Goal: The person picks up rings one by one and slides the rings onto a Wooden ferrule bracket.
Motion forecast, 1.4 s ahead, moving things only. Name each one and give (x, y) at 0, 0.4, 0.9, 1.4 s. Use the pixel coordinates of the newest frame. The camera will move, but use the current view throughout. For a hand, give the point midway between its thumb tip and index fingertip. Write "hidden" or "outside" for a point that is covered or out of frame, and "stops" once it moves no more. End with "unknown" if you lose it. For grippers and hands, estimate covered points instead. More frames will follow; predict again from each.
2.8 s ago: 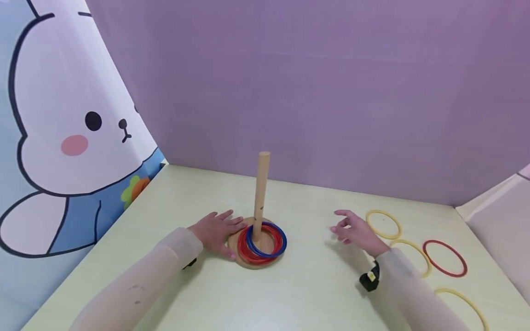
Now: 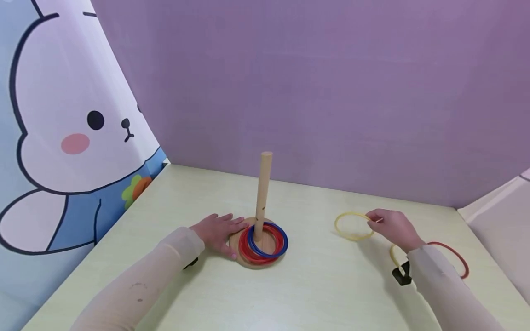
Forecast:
yellow plastic ring: (354, 226) (339, 221) (329, 202) (318, 181)
right hand: (366, 222) (353, 217) (347, 195) (338, 177)

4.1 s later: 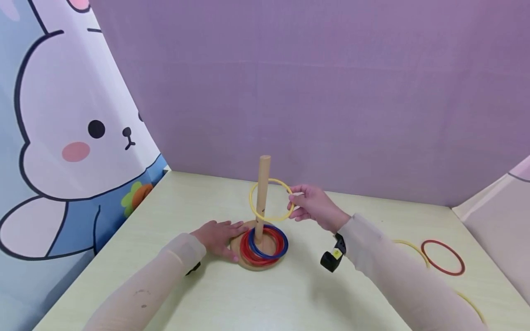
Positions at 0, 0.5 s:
yellow plastic ring: (272, 200) (269, 221)
right hand: (286, 196) (285, 218)

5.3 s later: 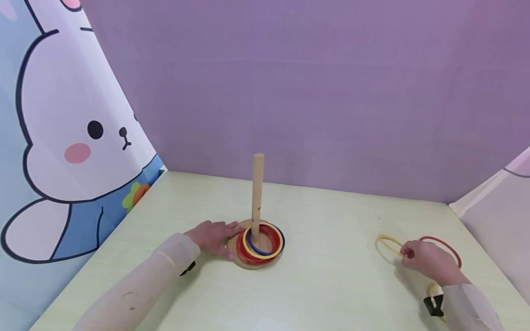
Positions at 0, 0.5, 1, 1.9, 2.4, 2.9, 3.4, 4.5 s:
yellow plastic ring: (395, 248) (377, 244) (354, 244) (319, 231) (311, 208) (309, 189) (299, 159) (270, 160)
right hand: (402, 260) (390, 243) (369, 237) (334, 222) (326, 202) (325, 182) (316, 156) (289, 158)

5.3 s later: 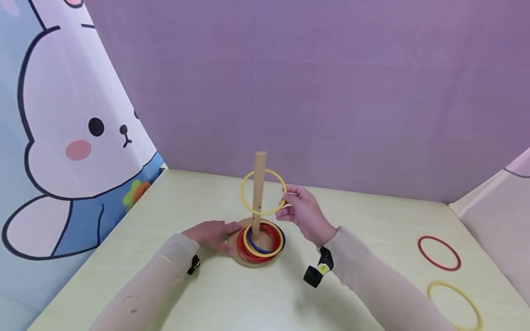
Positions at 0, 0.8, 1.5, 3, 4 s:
yellow plastic ring: (263, 192) (262, 230) (264, 235) stops
right hand: (281, 194) (276, 230) (278, 233) (319, 232) (416, 250)

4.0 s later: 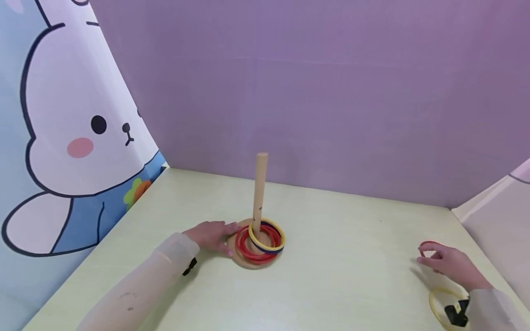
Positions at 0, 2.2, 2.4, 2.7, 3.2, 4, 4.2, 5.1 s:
red plastic ring: (441, 258) (444, 259) (441, 256) (430, 249) (411, 243) (333, 227) (318, 225) (268, 162)
right hand: (418, 256) (430, 269) (427, 263) (427, 258) (416, 247) (350, 223) (334, 220) (290, 164)

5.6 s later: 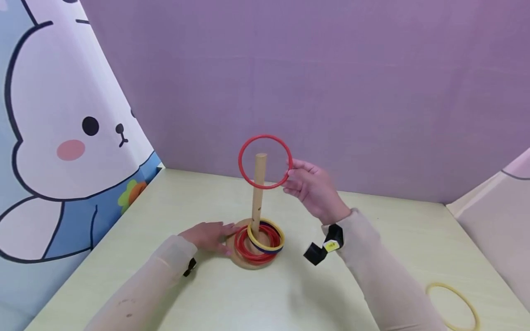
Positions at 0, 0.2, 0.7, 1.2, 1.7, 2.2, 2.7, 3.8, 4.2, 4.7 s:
red plastic ring: (266, 162) (262, 177) (263, 218) (261, 236) stops
yellow plastic ring: (452, 307) (452, 307) (452, 307) (452, 307) (452, 307) (452, 307) (452, 307) (432, 309) (404, 292) (349, 272)
right hand: (285, 170) (281, 183) (276, 219) (275, 235) (287, 235) (353, 263) (428, 284) (427, 288) (408, 275) (353, 253)

